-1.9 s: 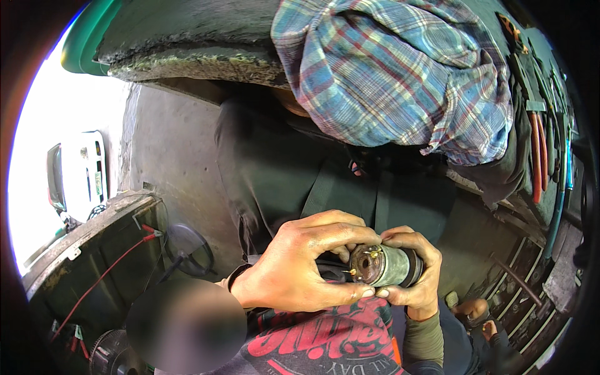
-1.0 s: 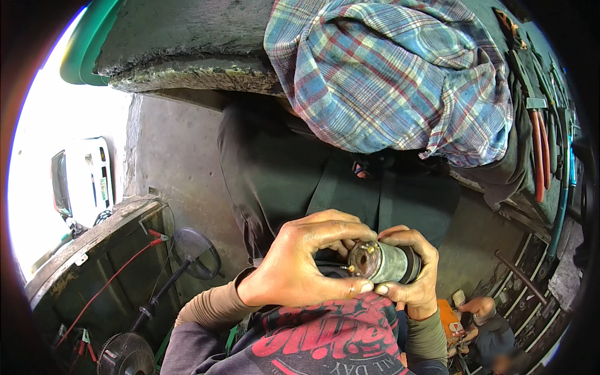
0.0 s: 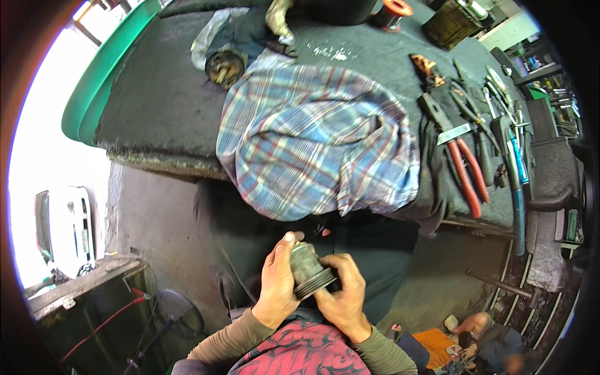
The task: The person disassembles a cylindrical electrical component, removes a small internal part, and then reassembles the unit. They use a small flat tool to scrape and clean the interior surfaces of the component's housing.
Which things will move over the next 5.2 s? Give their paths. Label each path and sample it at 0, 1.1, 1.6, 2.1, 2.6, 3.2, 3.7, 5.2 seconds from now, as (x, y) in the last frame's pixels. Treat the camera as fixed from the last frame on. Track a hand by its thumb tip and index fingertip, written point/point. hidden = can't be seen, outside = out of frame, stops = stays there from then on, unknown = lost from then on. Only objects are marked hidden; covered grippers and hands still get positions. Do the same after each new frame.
cylindrical metal component with grooved pulley end: (309, 270) (320, 292) (320, 300) (325, 301) (336, 293) (325, 301) (328, 298) (340, 294)
left hand: (285, 235)/(301, 235) (308, 257)/(319, 254) (308, 276)/(321, 256) (336, 317)/(330, 251) (349, 311)/(334, 244) (276, 261)/(344, 265) (295, 271)/(337, 263) (328, 318)/(331, 266)
right hand: (315, 280)/(323, 260) (316, 282)/(329, 276) (315, 289)/(334, 283) (326, 305)/(348, 294) (348, 294)/(355, 290) (326, 291)/(347, 283) (328, 283)/(344, 276) (337, 294)/(344, 274)

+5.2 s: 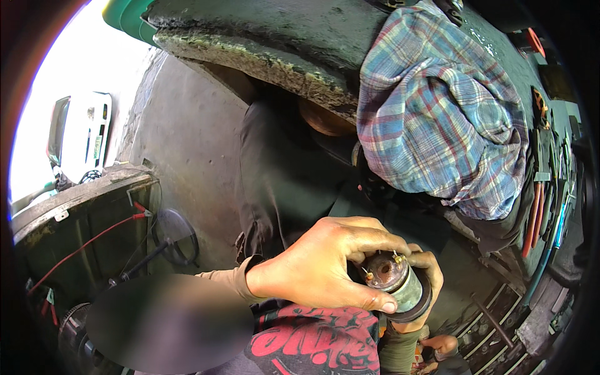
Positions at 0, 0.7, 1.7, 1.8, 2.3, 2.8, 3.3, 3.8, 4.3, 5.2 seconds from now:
cylindrical metal component with grooved pulley end: (397, 283) (404, 288) (405, 289) (407, 288) (405, 273) (406, 278) (405, 293) (403, 307) (400, 308) (384, 291)
left hand: (385, 308)/(403, 252) (400, 317)/(418, 260) (403, 315)/(421, 257) (403, 315)/(421, 257) (399, 303)/(412, 243) (401, 306)/(416, 249) (400, 315)/(421, 262) (393, 325)/(423, 275) (387, 321)/(418, 281) (371, 317)/(391, 263)
right hand: (391, 281)/(399, 260) (383, 291)/(413, 266) (366, 299)/(392, 262) (363, 297)/(392, 261) (345, 279)/(366, 248) (351, 284)/(366, 258) (378, 279)/(378, 271) (400, 280)/(394, 279) (400, 283)/(393, 281) (380, 275)/(379, 268)

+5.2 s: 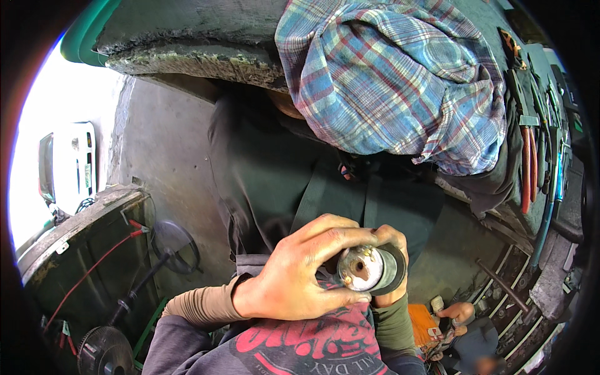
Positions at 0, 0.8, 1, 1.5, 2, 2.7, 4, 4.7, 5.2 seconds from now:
cylindrical metal component with grooved pulley end: (371, 268) (358, 263) (355, 265) (352, 269) (343, 258) (349, 256) (337, 281) (322, 282) (300, 277)
left hand: (361, 298)/(371, 238) (335, 287)/(346, 230) (330, 289)/(345, 233) (325, 285)/(346, 233) (289, 255)/(339, 219) (301, 258)/(337, 222) (294, 294)/(335, 239) (272, 275)/(324, 235) (276, 247)/(312, 224)
right hand: (367, 252)/(365, 245) (350, 278)/(354, 238) (346, 285)/(357, 240) (356, 287)/(362, 244) (348, 305)/(368, 222) (346, 310)/(380, 228) (335, 324)/(369, 271) (320, 323)/(352, 274) (292, 318)/(327, 261)

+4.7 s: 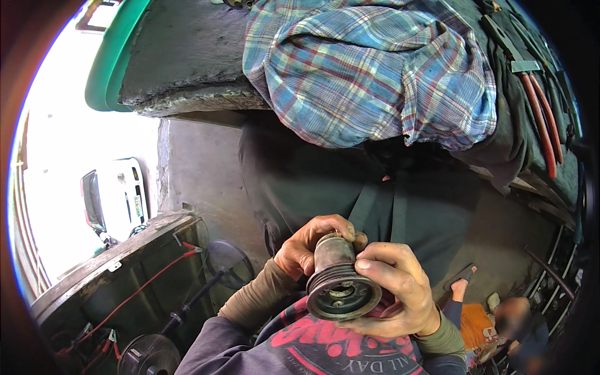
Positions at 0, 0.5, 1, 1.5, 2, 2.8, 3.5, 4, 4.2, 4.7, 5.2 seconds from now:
cylindrical metal component with grooved pulley end: (339, 277) (316, 271) (315, 259) (352, 239) (352, 251) (347, 262) (344, 266) (340, 267) (338, 265) (335, 263) (334, 260)
left hand: (295, 271)/(346, 233) (297, 246)/(331, 222) (301, 225)/(325, 219) (303, 252)/(329, 216) (306, 269)/(326, 220) (304, 284)/(326, 225) (302, 287)/(324, 229) (301, 282)/(320, 229) (295, 281)/(323, 226) (295, 270)/(321, 220) (300, 267)/(335, 214)
right hand: (340, 318)/(357, 264) (310, 311)/(328, 251) (303, 303)/(337, 221) (348, 295)/(371, 205) (360, 306)/(373, 213) (362, 313)/(370, 235) (358, 310)/(362, 250) (353, 311)/(355, 255) (351, 308)/(355, 244) (344, 308)/(347, 244) (341, 307)/(344, 253)

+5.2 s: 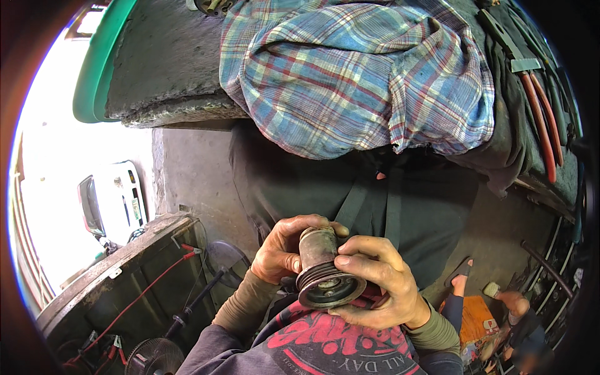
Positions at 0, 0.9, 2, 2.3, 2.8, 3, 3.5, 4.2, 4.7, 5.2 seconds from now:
cylindrical metal component with grooved pulley end: (325, 267) (346, 241) (417, 20) (435, 24) (440, 17) (440, 14) (434, 15) (435, 23) (450, 25) (446, 24)
left hand: (292, 275)/(326, 219) (339, 274)/(353, 179) (426, 89)/outside (446, 84)/outside (428, 35)/outside (419, 18)/outside (413, 28)/outside (437, 85)/(402, 3) (449, 92)/outside (443, 83)/outside
right hand: (334, 312)/(334, 262) (356, 279)/(373, 204) (437, 40)/outside (465, 46)/outside (477, 44)/outside (476, 52)/outside (465, 73)/outside (450, 58)/outside (449, 67)/outside (458, 71)/outside

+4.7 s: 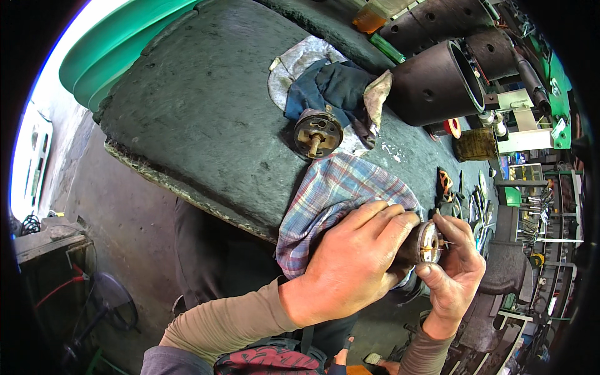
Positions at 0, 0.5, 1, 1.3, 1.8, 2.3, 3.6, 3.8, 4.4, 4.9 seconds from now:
cylindrical metal component with grooved pulley end: (420, 244) (419, 244) (414, 242) (418, 242) (406, 237) (394, 242) (402, 251) (392, 247) (399, 227) (407, 230)
left hand: (397, 267)/(417, 219) (397, 262)/(415, 220) (396, 264)/(416, 215) (395, 263)/(423, 224) (391, 265)/(400, 211) (389, 271)/(394, 211) (391, 295)/(392, 225) (390, 286)/(389, 221) (408, 260)/(408, 206) (417, 254)/(417, 208)
right hand: (411, 274)/(437, 217) (415, 279)/(432, 216) (411, 278)/(429, 212) (407, 272)/(426, 216) (409, 266)/(420, 208) (387, 269)/(408, 225) (403, 269)/(423, 249) (394, 265)/(409, 246) (406, 246)/(412, 230) (436, 250)/(442, 234)

